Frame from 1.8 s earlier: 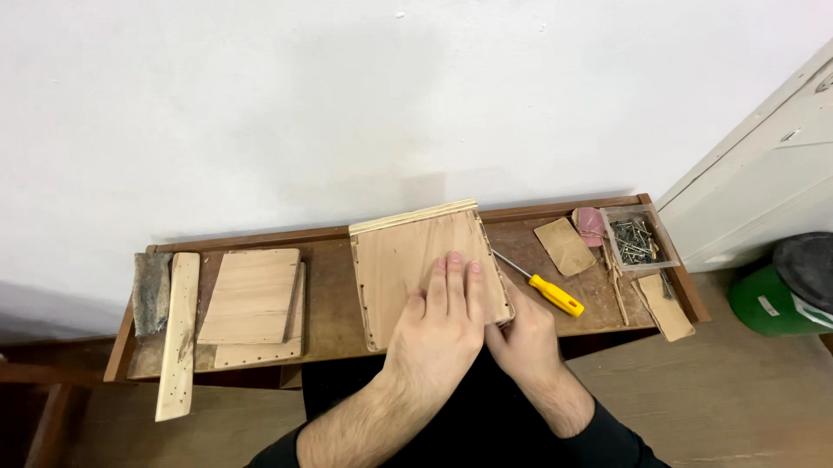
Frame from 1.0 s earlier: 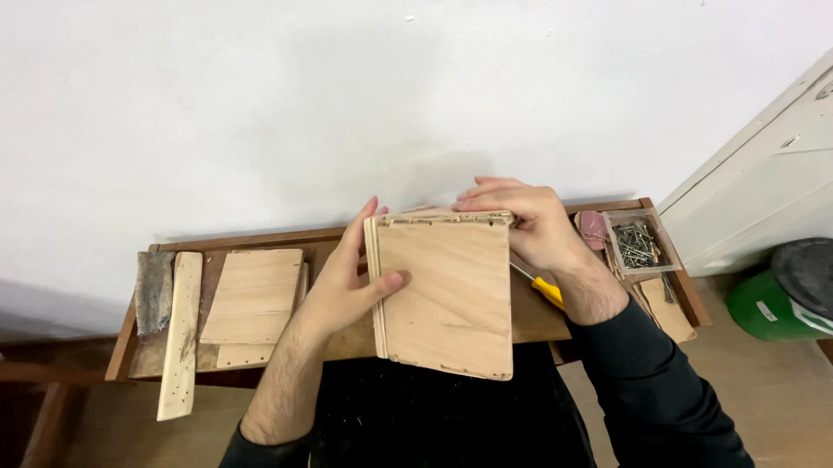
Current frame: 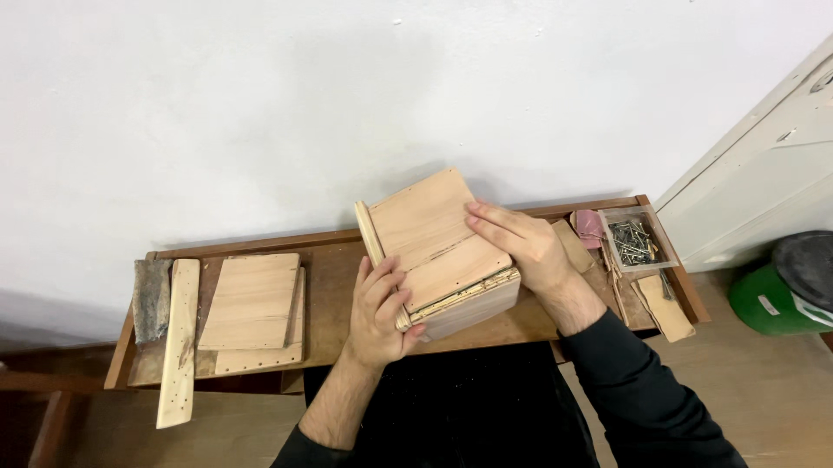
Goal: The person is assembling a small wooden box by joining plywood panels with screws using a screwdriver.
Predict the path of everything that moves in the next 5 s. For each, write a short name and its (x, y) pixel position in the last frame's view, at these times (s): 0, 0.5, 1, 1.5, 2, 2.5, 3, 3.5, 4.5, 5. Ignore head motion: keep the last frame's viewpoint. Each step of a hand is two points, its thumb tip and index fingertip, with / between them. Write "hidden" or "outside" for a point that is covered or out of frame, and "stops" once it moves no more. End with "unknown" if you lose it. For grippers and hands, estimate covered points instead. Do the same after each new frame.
plywood box: (436, 255) (415, 265) (409, 263) stops
right hand: (485, 242)/(467, 223) (474, 244)/(459, 218) (465, 297)/(467, 246) (514, 277)/(510, 242) (638, 242)/(633, 242) (644, 225)/(641, 230) (504, 303)/(506, 300) (489, 292)/(492, 289) (486, 292)/(481, 253) (492, 304)/(487, 264)

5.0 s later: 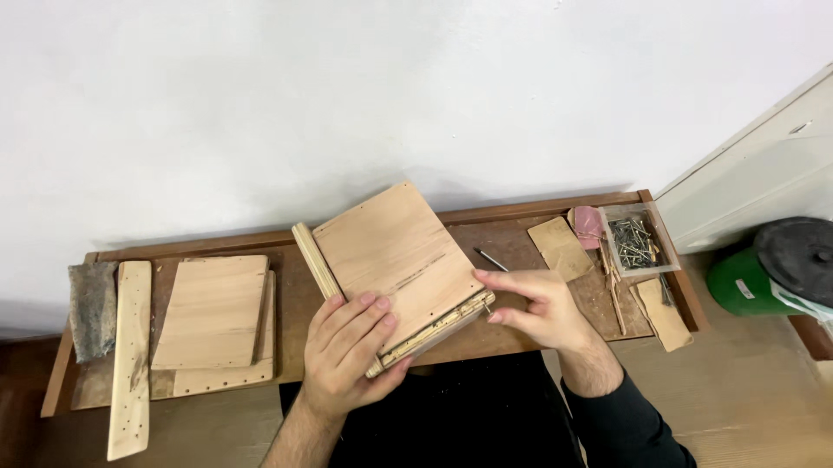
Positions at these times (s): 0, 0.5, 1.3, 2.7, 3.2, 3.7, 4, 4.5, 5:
small metal screw: hidden hidden hidden hidden hidden (461, 346) (448, 339) stops
right hand: (486, 320)/(482, 277) (490, 326)/(482, 286) (488, 321)/(484, 286) (642, 253)/(645, 247) (618, 255)/(620, 254) (465, 360)/(468, 356) (449, 349)/(452, 345) (444, 347)/(452, 351) (437, 351)/(441, 280)

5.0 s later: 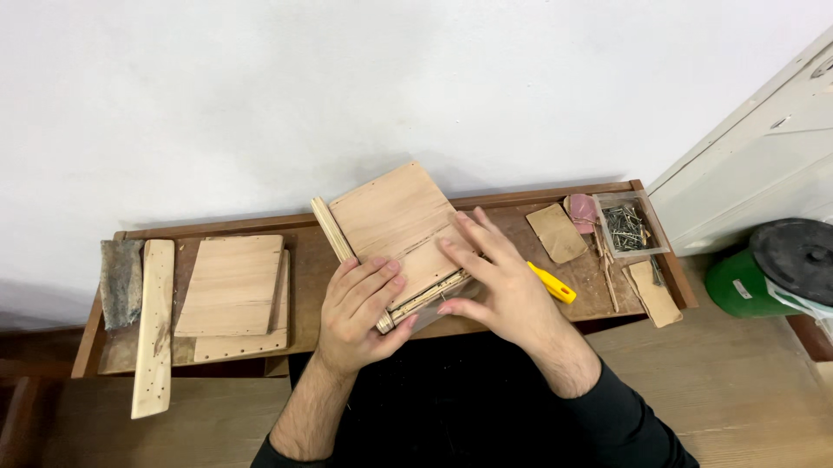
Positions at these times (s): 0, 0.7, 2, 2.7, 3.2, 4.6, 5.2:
plywood box: (404, 241) (405, 242) (405, 242) (404, 243) (406, 242) (359, 236) (361, 235)
yellow-handled screwdriver: (538, 273) (538, 273) (538, 273) (538, 273) (538, 273) (534, 291) (529, 298)
small metal screw: (442, 296) (445, 300) (442, 299) (445, 297) (446, 299) (435, 258) (440, 258)
left hand: (419, 313)/(406, 279) (420, 314)/(407, 279) (421, 313)/(406, 280) (420, 314)/(407, 280) (421, 312)/(407, 278) (415, 282)/(394, 260) (417, 283)/(395, 259)
right hand: (434, 309)/(438, 244) (435, 319)/(453, 245) (438, 307)/(438, 307) (438, 315)/(454, 231) (441, 327)/(457, 231) (550, 305)/(556, 290) (558, 340)/(580, 312)

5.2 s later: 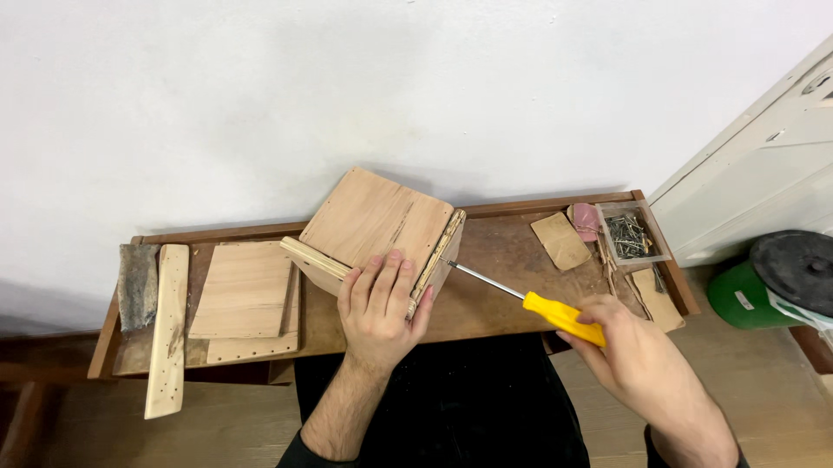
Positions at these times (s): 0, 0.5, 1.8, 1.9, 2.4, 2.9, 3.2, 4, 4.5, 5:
yellow-handled screwdriver: (536, 303) (537, 301) (541, 265) (540, 263) (540, 269) (538, 269) (535, 268) (532, 266) (533, 263) (530, 270)
right hand: (566, 343)/(588, 315) (575, 338)/(581, 319) (587, 276)/(584, 258) (581, 285)/(588, 264) (584, 295)/(595, 269) (581, 293)/(592, 272) (582, 292)/(598, 263) (582, 272)/(574, 267) (581, 274)/(583, 248) (578, 287)/(584, 283)

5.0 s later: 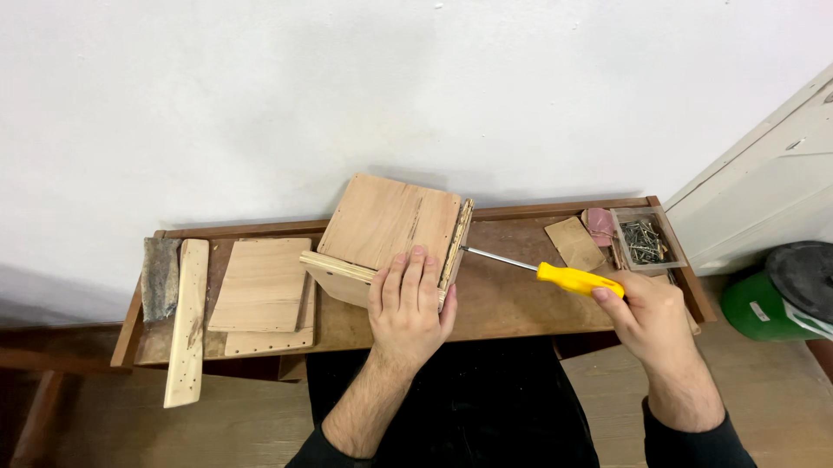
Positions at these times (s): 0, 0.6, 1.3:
right hand: (596, 289)/(601, 286) (596, 288)/(592, 277) (590, 302)/(602, 264)

